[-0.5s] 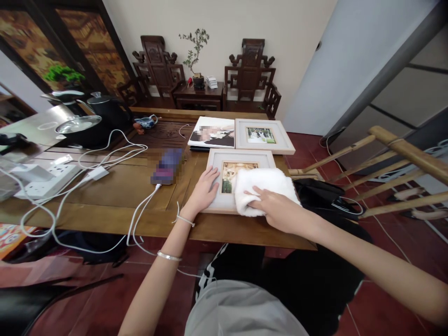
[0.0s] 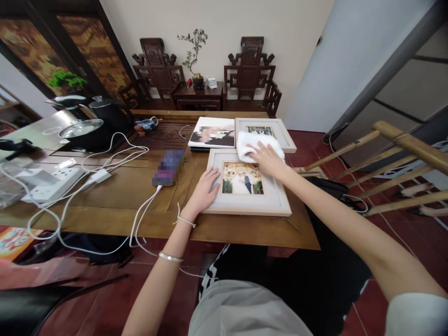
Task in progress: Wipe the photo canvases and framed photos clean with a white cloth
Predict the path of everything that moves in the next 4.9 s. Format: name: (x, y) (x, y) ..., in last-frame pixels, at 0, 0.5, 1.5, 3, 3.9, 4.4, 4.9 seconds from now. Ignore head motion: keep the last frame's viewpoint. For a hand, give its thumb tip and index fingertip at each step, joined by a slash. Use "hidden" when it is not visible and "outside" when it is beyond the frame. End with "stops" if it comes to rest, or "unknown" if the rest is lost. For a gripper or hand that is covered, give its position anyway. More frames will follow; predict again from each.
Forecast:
white folded cloth: (259, 147) (267, 197) (231, 175) (280, 192) (281, 206) stops
white-framed wedding photo: (245, 181) (244, 180) (243, 180) (240, 180) (219, 159) (262, 118) (263, 130)
left hand: (219, 184)/(222, 173) (219, 184)/(223, 173) (210, 174)/(208, 157) (213, 181)/(208, 164) (185, 174)/(184, 169) (233, 124)/(233, 122) unknown
right hand: (265, 159)/(246, 155) (276, 216)/(248, 212) (236, 193)/(213, 192) (294, 212)/(264, 208) (290, 225)/(275, 227) (305, 115)/(301, 123) (292, 137)/(295, 139)

